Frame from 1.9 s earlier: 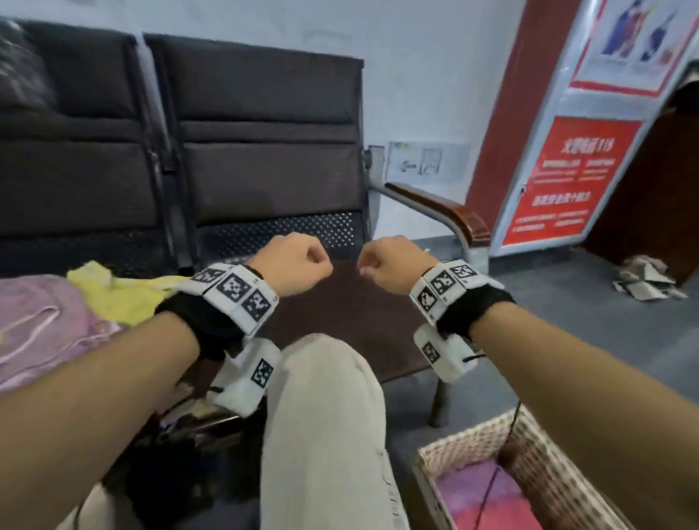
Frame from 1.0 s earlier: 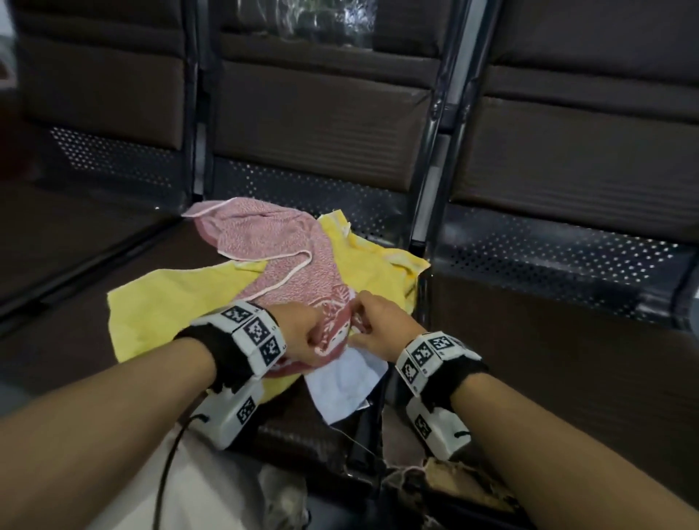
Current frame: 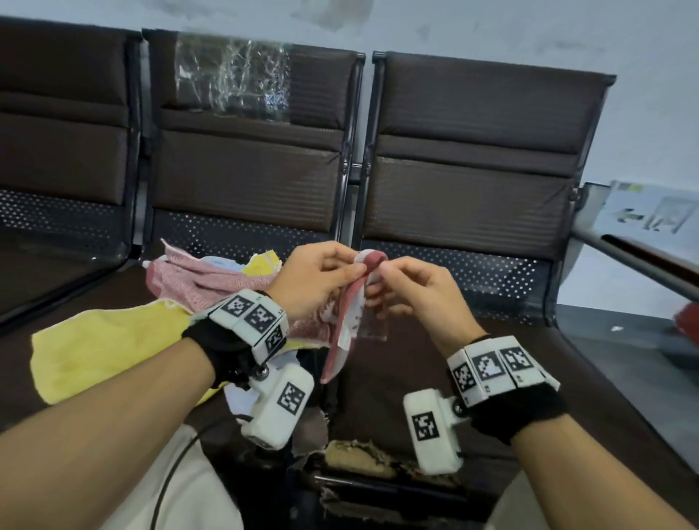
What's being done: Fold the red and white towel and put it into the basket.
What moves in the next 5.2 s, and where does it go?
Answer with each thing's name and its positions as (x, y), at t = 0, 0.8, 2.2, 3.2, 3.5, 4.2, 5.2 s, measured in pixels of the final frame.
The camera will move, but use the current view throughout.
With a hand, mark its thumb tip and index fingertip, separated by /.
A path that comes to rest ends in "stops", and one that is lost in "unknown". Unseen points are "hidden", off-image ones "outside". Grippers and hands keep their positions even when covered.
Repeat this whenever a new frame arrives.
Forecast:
red and white towel: (229, 286) (411, 321) (419, 358) (441, 354) (413, 357) (393, 396) (376, 377)
left hand: (362, 268)/(365, 264) (376, 311)/(362, 321) (402, 241)/(386, 267) (393, 254)/(404, 263) (392, 268)/(404, 281) (383, 374)/(383, 372) (322, 356)/(323, 348)
right hand: (377, 270)/(372, 282) (483, 272)/(486, 272) (424, 267)/(417, 271) (471, 258)/(474, 257) (398, 300)/(402, 299) (391, 379)/(402, 361) (420, 333)/(400, 328)

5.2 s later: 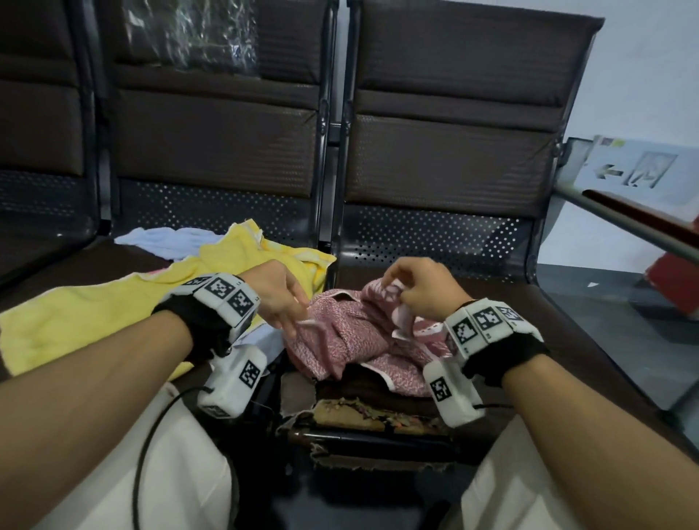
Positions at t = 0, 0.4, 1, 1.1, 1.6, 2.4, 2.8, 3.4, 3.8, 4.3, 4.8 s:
red and white towel: (358, 333) (351, 321) (356, 323) (349, 319) (347, 318) (348, 315) (352, 315) (344, 315) (363, 315) (399, 234) (395, 285)
left hand: (305, 320)/(306, 312) (318, 278)/(341, 267) (324, 290)/(341, 266) (329, 278)/(340, 258) (337, 258)/(339, 231) (344, 236)/(345, 252) (320, 236)/(328, 245) (240, 221)/(260, 221) (250, 205)/(259, 213) (229, 72)/(241, 85) (254, 103)/(262, 109)
right hand: (404, 293)/(384, 288) (388, 256)/(369, 240) (370, 253)/(373, 257) (357, 255)/(363, 261) (341, 259)/(356, 269) (345, 244)/(358, 257) (352, 270)/(370, 271) (429, 326)/(441, 304) (472, 280)/(470, 279) (568, 121)/(578, 122) (575, 136)/(568, 142)

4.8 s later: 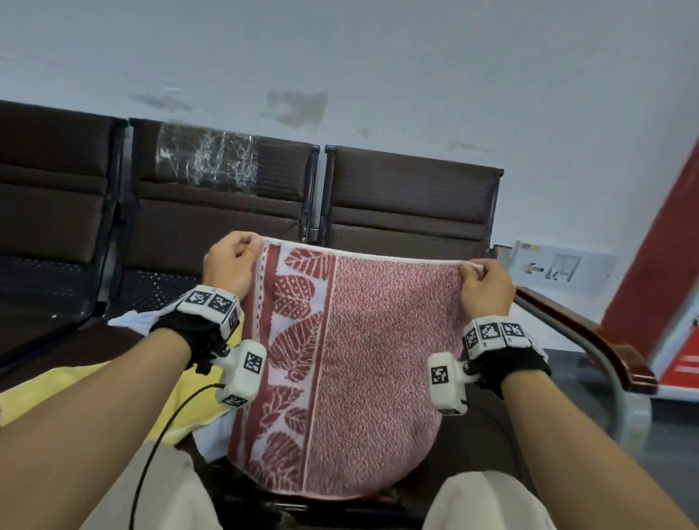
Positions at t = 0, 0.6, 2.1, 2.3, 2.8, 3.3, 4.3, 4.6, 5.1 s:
red and white towel: (352, 366) (341, 397) (342, 416) (345, 416) (341, 416) (341, 411) (359, 366) (347, 372) (366, 295)
left hand: (257, 239)/(261, 241) (306, 290)/(308, 297) (341, 332)/(343, 333) (341, 325)/(349, 337) (333, 323)/(332, 341) (313, 309)/(307, 327) (313, 243)/(313, 255) (323, 256)/(318, 264) (334, 275)/(337, 271)
right hand: (466, 264)/(465, 266) (393, 314)/(387, 312) (340, 335)/(348, 340) (344, 335)/(352, 341) (361, 338)/(363, 357) (366, 357)/(359, 352) (411, 231)/(410, 225) (399, 257)/(402, 252) (414, 288)/(425, 285)

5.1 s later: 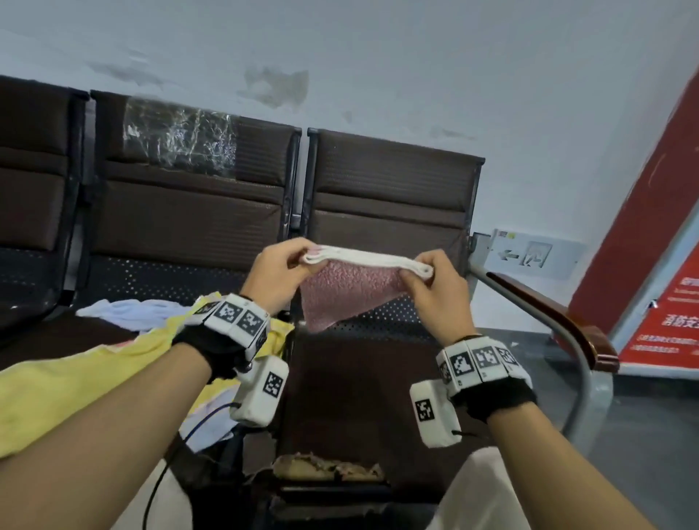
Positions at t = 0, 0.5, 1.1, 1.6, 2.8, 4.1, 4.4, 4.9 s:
red and white towel: (355, 284) (340, 443) (334, 397) (327, 406) (336, 410) (442, 351) (634, 458) outside
left hand: (323, 264)/(325, 260) (316, 432)/(317, 437) (310, 349)/(303, 355) (297, 381)/(285, 358) (301, 391)/(302, 387) (427, 367)/(430, 344) (599, 451)/(589, 439) outside
right hand: (402, 277)/(413, 274) (400, 443)/(393, 422) (363, 390)/(370, 391) (366, 446)/(353, 410) (367, 402)/(380, 409) (486, 335)/(502, 305) outside outside

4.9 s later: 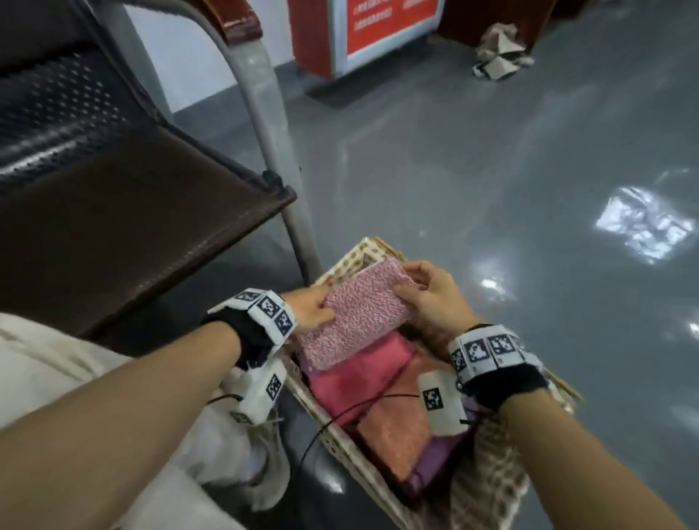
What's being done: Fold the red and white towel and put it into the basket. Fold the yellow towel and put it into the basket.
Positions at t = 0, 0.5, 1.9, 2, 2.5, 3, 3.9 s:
red and white towel: (358, 311) (334, 338) hidden hidden hidden hidden hidden
left hand: (334, 312)/(334, 307) (316, 335)/(315, 328) outside outside outside outside outside
right hand: (392, 289)/(392, 275) (357, 304)/(361, 297) outside outside outside unknown

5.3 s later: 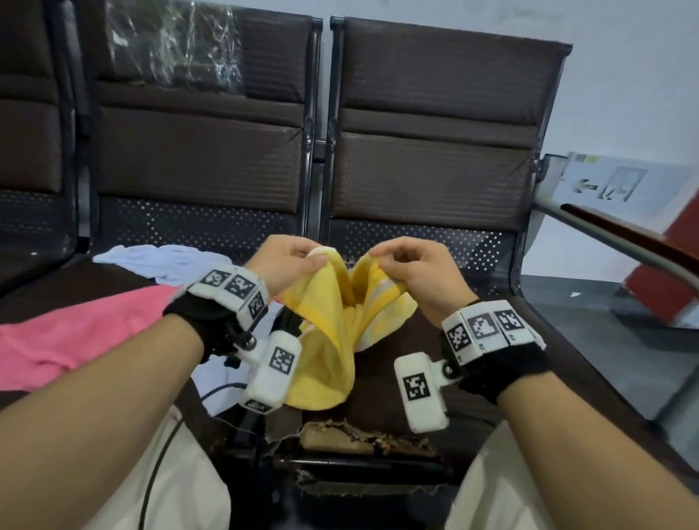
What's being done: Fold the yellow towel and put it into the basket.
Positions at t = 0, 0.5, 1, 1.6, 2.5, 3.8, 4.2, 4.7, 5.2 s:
yellow towel: (339, 322) (352, 317) (370, 314) (365, 342) (322, 330) (375, 301) (419, 299) (389, 330) (384, 332)
left hand: (326, 257)/(330, 258) (333, 247)/(331, 237) (331, 249)/(337, 247) (360, 274)/(365, 274) (262, 228)/(275, 238) (238, 193)/(254, 190) (195, 76)/(225, 78) (259, 180)/(270, 186) (313, 206)/(325, 203)
right hand: (380, 262)/(370, 254) (383, 263)/(387, 255) (397, 226)/(393, 228) (366, 268)/(362, 275) (386, 342)/(430, 348) (517, 217)/(521, 217) (637, 107)/(645, 102) (528, 198)/(525, 205) (432, 236)/(424, 230)

